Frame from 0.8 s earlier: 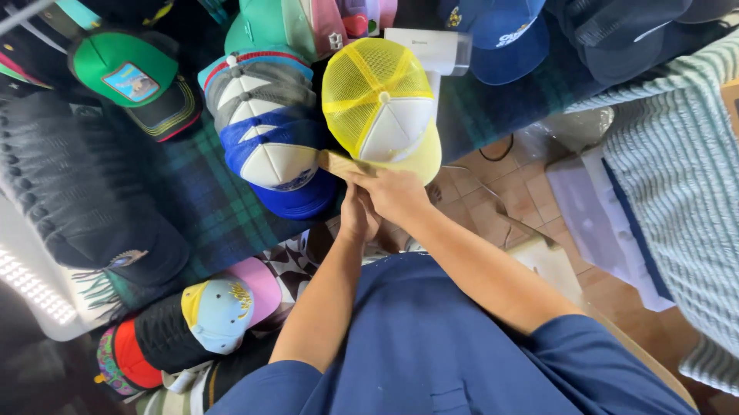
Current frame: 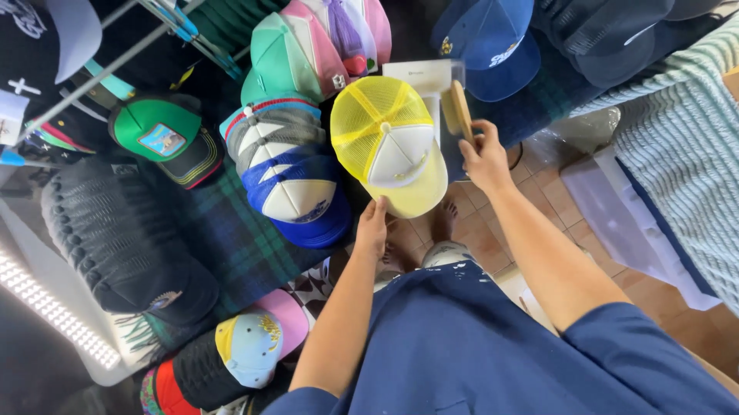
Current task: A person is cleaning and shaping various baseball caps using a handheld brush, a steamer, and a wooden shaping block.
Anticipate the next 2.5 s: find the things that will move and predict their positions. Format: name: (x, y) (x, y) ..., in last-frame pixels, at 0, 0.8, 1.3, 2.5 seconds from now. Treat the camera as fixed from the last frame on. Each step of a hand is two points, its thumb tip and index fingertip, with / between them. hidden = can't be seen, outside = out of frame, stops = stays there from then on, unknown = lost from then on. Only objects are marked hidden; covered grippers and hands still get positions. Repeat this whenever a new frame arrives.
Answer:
wooden handheld brush: (460, 113) (552, 86) (565, 64) (565, 64)
white handheld steamer: (423, 81) (423, 81) (427, 76) (474, 30)
left hand: (382, 193)/(385, 193) (382, 201)/(390, 201) (383, 201)/(389, 200) (417, 184)/(361, 173)
right hand: (462, 143)/(471, 125) (542, 118)/(563, 102) (431, 120)/(442, 113) (486, 88)/(472, 83)

